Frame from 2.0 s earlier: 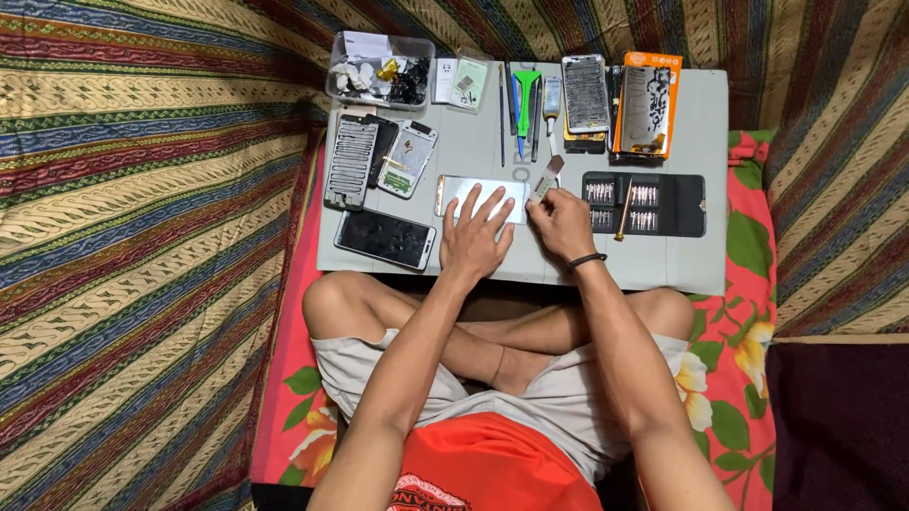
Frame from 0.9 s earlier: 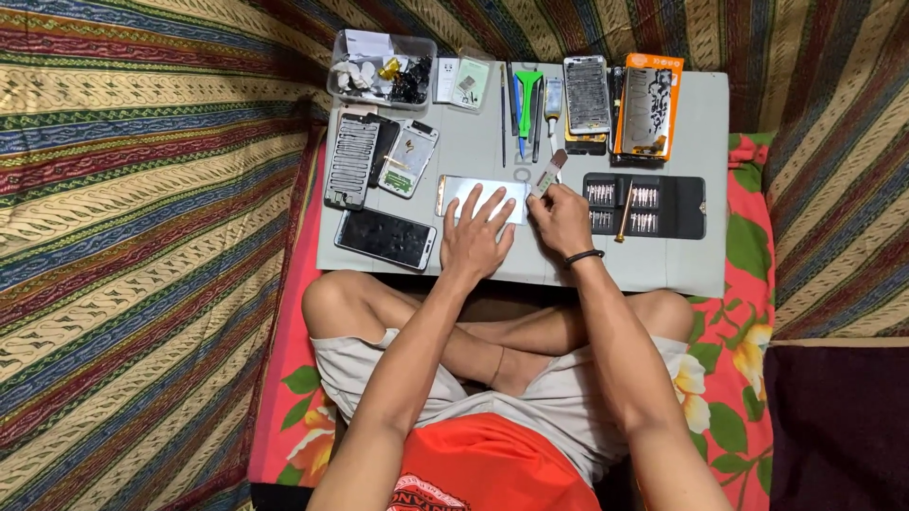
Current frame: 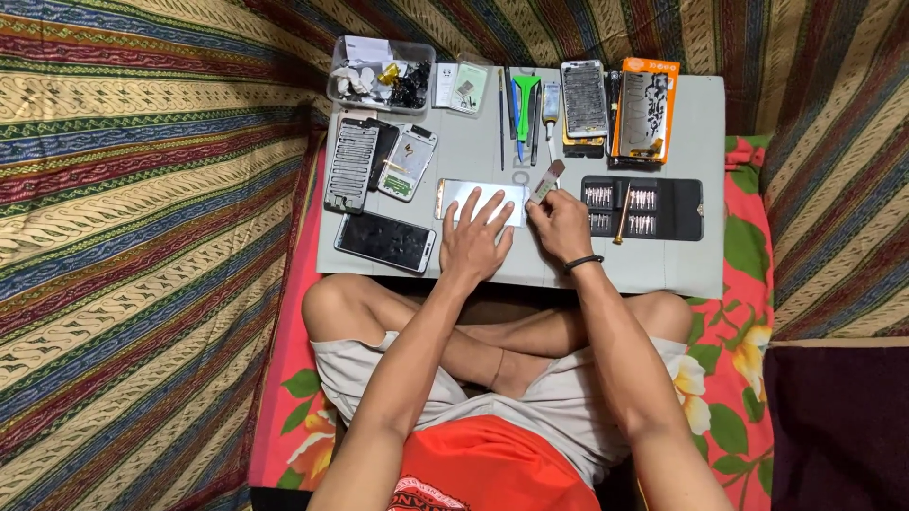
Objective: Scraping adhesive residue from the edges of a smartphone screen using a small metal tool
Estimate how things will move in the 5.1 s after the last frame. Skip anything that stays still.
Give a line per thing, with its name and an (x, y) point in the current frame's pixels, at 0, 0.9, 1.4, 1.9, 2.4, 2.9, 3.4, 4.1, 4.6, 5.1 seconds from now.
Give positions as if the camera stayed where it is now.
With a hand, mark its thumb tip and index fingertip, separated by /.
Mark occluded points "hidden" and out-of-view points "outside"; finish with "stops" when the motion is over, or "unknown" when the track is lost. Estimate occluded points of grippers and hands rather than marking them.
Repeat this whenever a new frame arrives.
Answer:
small flat metal scraper: (547, 182) (560, 197) (544, 225) (536, 213) stops
right hand: (529, 207)/(540, 215) (549, 201)/(549, 196) (555, 237)/(547, 196) (532, 229)/(529, 220) (531, 223)/(533, 219) stops

